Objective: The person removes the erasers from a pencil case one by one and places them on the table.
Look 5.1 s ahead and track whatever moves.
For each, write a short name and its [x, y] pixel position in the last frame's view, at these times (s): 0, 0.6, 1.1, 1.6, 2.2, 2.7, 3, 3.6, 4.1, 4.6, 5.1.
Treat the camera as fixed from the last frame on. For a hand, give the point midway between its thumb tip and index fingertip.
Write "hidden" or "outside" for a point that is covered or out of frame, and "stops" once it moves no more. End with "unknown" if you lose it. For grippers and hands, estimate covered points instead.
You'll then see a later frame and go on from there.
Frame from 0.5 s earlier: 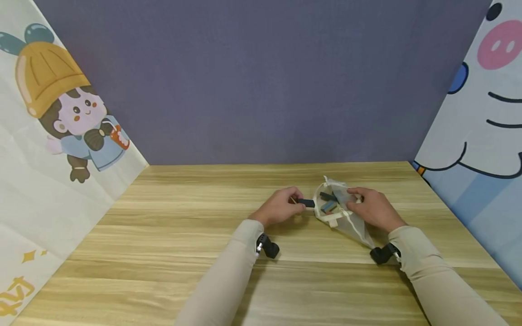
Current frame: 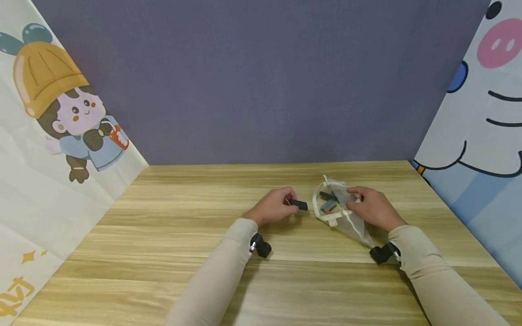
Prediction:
black eraser: [299, 205] [287, 204] [278, 203] [273, 202] [272, 202] [271, 201] [270, 201] [270, 202] [270, 203] hidden hidden
left hand: [300, 207] [287, 207] [279, 205] [274, 204] [272, 204] [271, 203] [270, 203] [269, 204] [271, 201] [284, 198] [294, 201]

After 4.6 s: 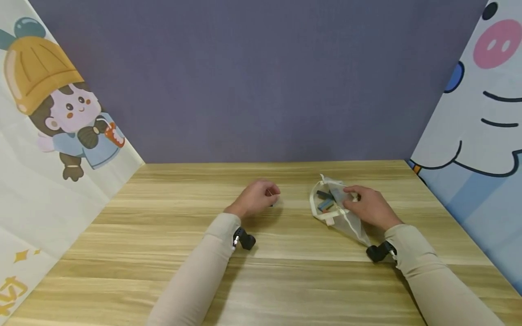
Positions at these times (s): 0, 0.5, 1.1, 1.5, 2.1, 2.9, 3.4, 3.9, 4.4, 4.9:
left hand: [281, 197] [291, 200] [311, 206] [321, 207] [330, 213] [334, 218] [332, 216] [329, 217] stops

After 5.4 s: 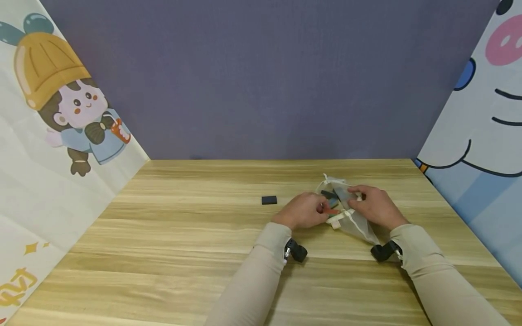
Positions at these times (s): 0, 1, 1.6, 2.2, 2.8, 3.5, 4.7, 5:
orange and green eraser: [332, 211] [333, 210] [332, 206] [329, 202] [315, 194] [299, 188] [287, 189] [288, 190]
left hand: [332, 215] [332, 213] [330, 209] [326, 204] [313, 198] [298, 190] [285, 190] [286, 192]

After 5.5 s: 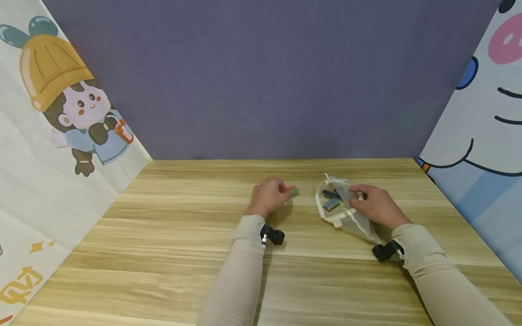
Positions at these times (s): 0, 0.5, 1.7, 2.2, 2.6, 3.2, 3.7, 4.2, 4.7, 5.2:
left hand: [292, 193] [292, 194] [297, 188] [306, 193] [314, 196] [323, 204] [324, 208] stops

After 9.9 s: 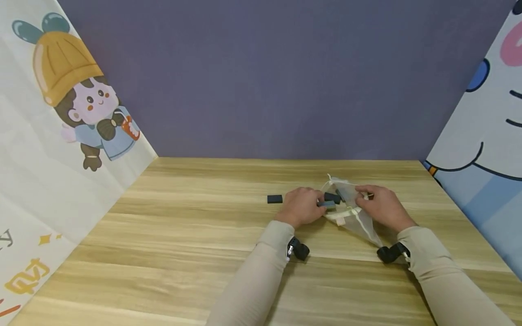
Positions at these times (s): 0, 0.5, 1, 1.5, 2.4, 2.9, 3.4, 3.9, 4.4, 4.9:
blue eraser: [328, 205] [326, 205] [325, 206] [321, 206] [301, 200] [286, 197] [278, 199] [276, 204] stops
left hand: [328, 207] [325, 210] [321, 211] [319, 211] [299, 205] [285, 200] [278, 202] [275, 206] stops

